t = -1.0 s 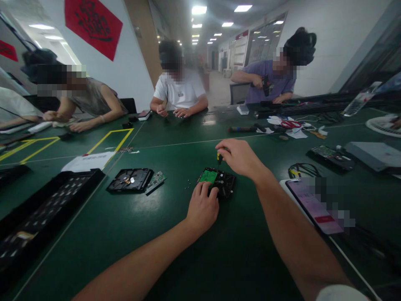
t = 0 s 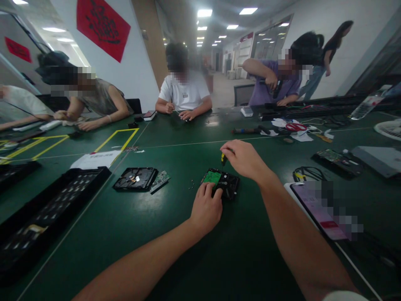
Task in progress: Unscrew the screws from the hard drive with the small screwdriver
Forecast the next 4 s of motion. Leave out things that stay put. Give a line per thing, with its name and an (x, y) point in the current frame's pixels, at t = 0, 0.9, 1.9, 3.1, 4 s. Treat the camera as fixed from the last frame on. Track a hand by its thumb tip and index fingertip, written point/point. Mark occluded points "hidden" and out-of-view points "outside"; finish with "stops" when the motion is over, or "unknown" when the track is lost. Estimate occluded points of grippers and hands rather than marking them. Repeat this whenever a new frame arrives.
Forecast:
left hand: (219, 199)/(223, 192) (219, 200)/(223, 193) (231, 208)/(225, 190) stops

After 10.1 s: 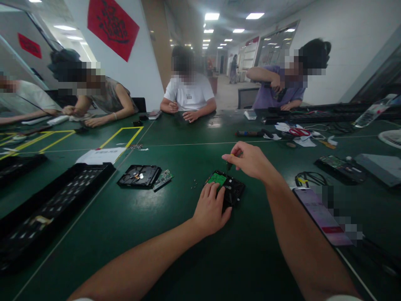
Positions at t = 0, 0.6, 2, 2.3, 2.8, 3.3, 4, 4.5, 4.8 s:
left hand: (231, 208)/(227, 187) (231, 209)/(226, 194) (234, 206)/(226, 191) (237, 214)/(234, 194) (240, 220)/(241, 204) (236, 217)/(238, 202) (234, 218)/(237, 202) (240, 214)/(238, 193) (240, 207)/(238, 191)

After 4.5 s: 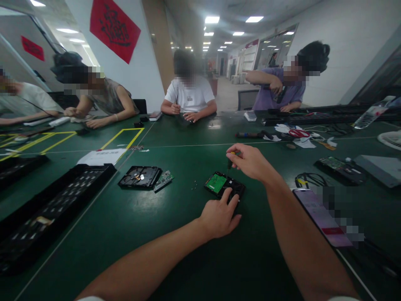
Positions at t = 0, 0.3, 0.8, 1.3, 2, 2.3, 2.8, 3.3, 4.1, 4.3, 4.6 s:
left hand: (240, 215)/(238, 194) (241, 208)/(238, 192) stops

